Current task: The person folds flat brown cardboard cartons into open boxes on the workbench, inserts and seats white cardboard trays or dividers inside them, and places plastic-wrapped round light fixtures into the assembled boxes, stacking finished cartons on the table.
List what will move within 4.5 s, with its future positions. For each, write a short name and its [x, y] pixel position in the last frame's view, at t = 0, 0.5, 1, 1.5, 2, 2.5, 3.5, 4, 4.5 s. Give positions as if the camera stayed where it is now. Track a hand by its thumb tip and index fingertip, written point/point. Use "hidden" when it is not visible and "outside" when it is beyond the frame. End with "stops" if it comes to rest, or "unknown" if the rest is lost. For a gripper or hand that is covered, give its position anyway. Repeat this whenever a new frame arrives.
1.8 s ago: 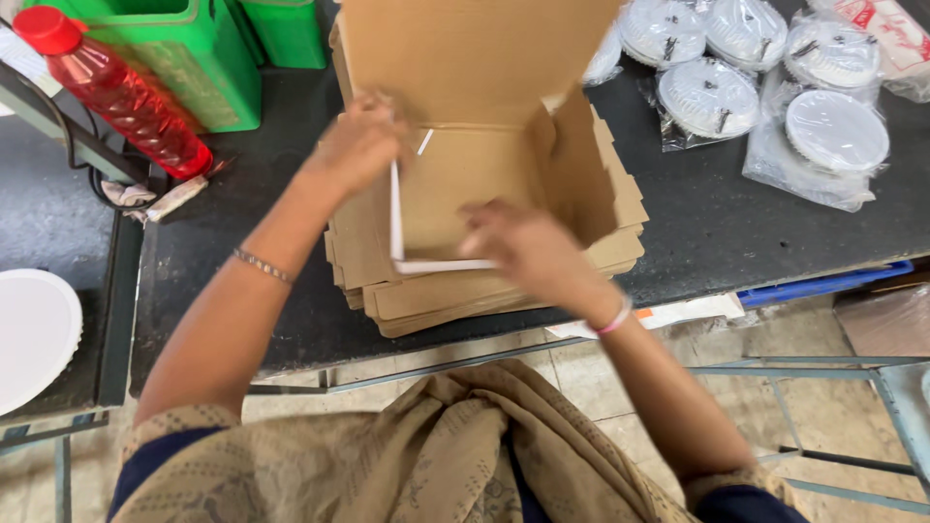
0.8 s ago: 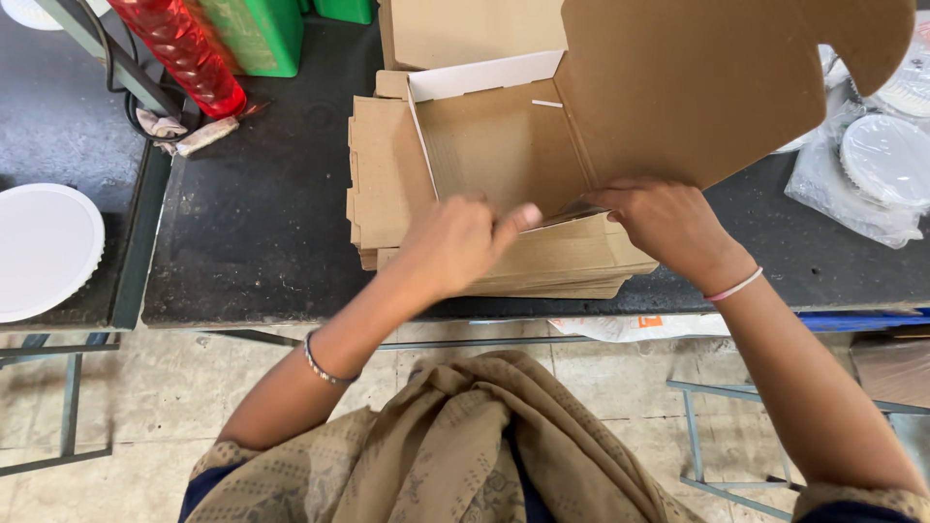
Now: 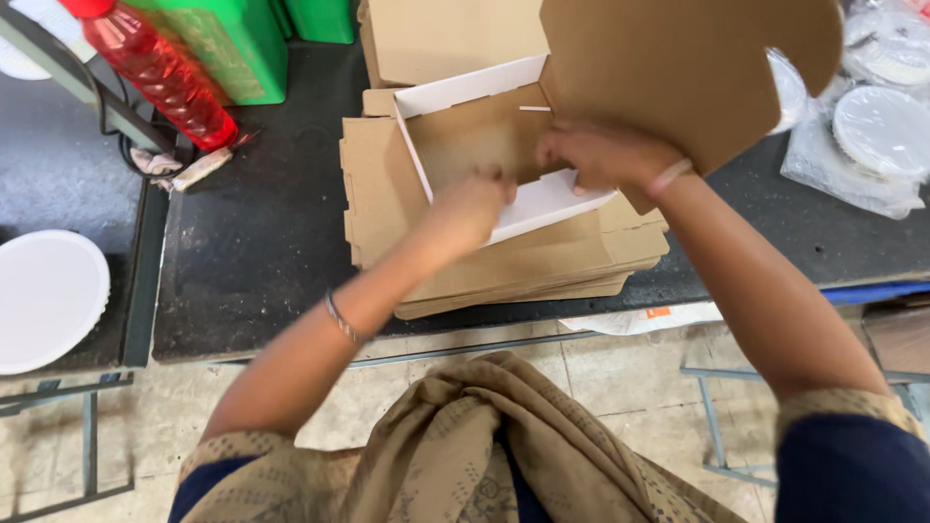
brown and white cardboard box: [494, 150] [487, 157] [464, 161] [493, 166] [511, 154] [514, 161] [515, 131] [515, 184] [513, 175]
plastic-wrapped round light fixture: [786, 93] [786, 93] [786, 93] [749, 87] [744, 93] [559, 113] [511, 181] hidden hidden
left hand: [495, 215]/[500, 185] [517, 239]/[495, 232] [545, 228]/[517, 187] [585, 238]/[556, 168] [613, 208]/[576, 159] [377, 128]/[348, 101] [450, 2]/outside [426, 202]/[435, 165] [459, 260]/[438, 181]
right hand: [577, 195]/[546, 173] [536, 241]/[545, 209] [543, 185]/[542, 148] [721, 133]/[724, 105] [753, 138]/[766, 113] [622, 173]/[607, 108] [612, 40]/[621, 7] [620, 214]/[595, 159] [593, 244]/[593, 167]

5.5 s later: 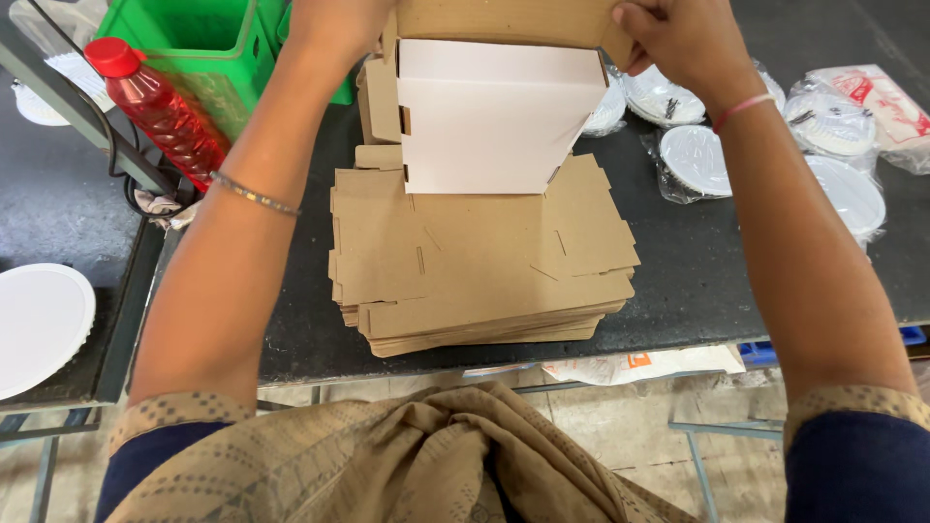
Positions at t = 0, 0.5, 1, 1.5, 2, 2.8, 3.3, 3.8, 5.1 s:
brown and white cardboard box: [494, 113] [496, 109] [501, 111] [497, 116] [500, 112] [575, 119] [829, 215] outside outside
left hand: outside/[383, 17] outside outside [416, 41]/[400, 44] [428, 83]/[411, 68] [528, 147]/[521, 75] [778, 335]/[856, 341] [648, 260]/[651, 211] [634, 256]/[632, 208]
right hand: [625, 14]/[628, 27] [614, 34]/[622, 23] [625, 60]/[627, 47] [611, 75]/[617, 57] [600, 107]/[610, 79] [722, 228]/[682, 238] [878, 270]/[871, 263] outside outside

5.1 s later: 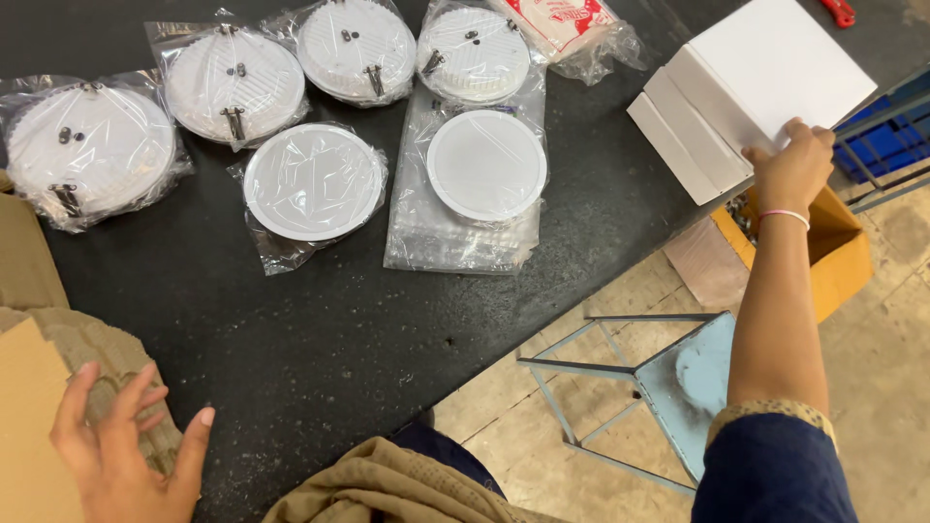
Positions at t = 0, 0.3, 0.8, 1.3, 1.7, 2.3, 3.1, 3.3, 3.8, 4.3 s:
brown and white cardboard box: [29, 421] [29, 421] [29, 421] [29, 421] [29, 421] [29, 421] outside outside outside outside
left hand: [203, 416]/[145, 372] [215, 421]/[161, 374] [143, 466]/[63, 433] outside outside outside outside outside outside outside
right hand: [743, 155]/[783, 134] [739, 156]/[767, 134] [761, 163]/[785, 138] [424, 258]/[434, 219] [50, 505]/[43, 423] outside [152, 428]/[217, 354] [160, 415]/[178, 353] [114, 455]/[78, 395] outside

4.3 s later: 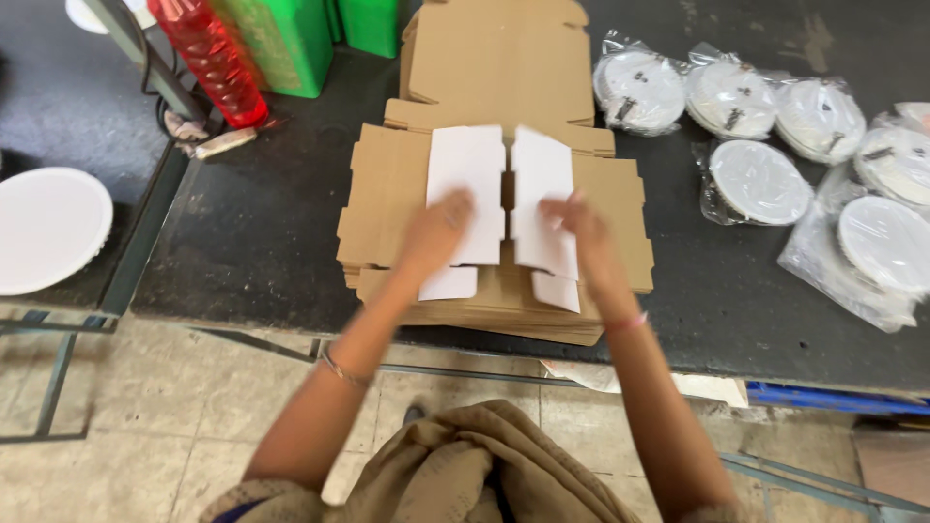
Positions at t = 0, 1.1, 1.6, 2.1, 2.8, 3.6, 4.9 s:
brown and white cardboard box: [504, 203] [496, 205] [499, 219] [512, 221] [517, 218] [512, 219] [507, 205]
left hand: [472, 207]/[467, 191] [476, 141]/[473, 124] [447, 58]/[447, 109] [423, 323]/[418, 292] [455, 271]/[449, 249] [442, 233]/[385, 173] [422, 84]/[447, 98]
right hand: [579, 201]/[545, 207] [536, 151]/[548, 138] [627, 110]/[582, 137] [595, 333]/[589, 308] [445, 345]/[464, 283] [449, 330]/[455, 277] [502, 287]/[506, 278]

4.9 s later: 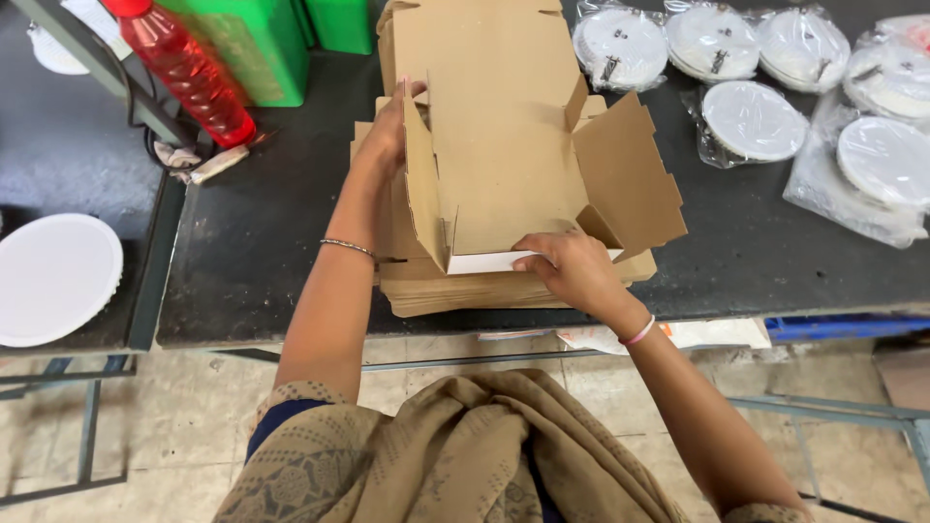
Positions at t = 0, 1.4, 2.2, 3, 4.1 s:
brown and white cardboard box: [509, 182] [498, 181] [511, 177] [536, 162] [466, 167]
left hand: [405, 74]/[431, 85] [417, 138]/[407, 116] [420, 147]/[393, 116] [487, 236]/[480, 217] [494, 222]/[497, 207]
right hand: [518, 262]/[521, 253] [512, 261]/[456, 236] [432, 267]/[463, 211] [511, 249]/[517, 232] [613, 191]/[601, 193]

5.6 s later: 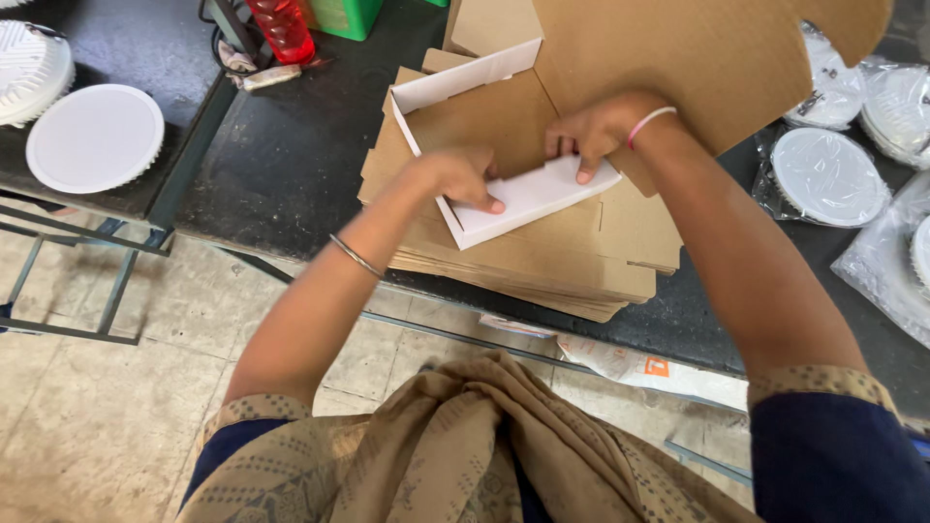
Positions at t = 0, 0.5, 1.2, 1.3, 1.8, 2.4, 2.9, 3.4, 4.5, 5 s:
brown and white cardboard box: [494, 138] [490, 142] [488, 150] [498, 147] [507, 148] [516, 150] [533, 126] [542, 124] [536, 150] [565, 34]
plastic-wrapped round light fixture: [828, 177] [828, 177] [828, 177] [828, 177] [837, 169] [664, 110] [528, 165] [528, 165] hidden hidden
left hand: [496, 213]/[489, 175] [526, 221]/[509, 210] [567, 233]/[551, 197] [570, 253]/[566, 176] [538, 245]/[543, 233] [583, 259]/[574, 221] [408, 81]/[372, 27] outside [453, 219]/[457, 140] outside
right hand: [586, 183]/[555, 159] [554, 226]/[552, 194] [575, 174]/[581, 136] [637, 151]/[654, 121] [793, 189]/[797, 171] [759, 66]/[746, 73] [676, 64]/[697, 49] [675, 25]/outside [610, 238]/[624, 174] [708, 6]/outside

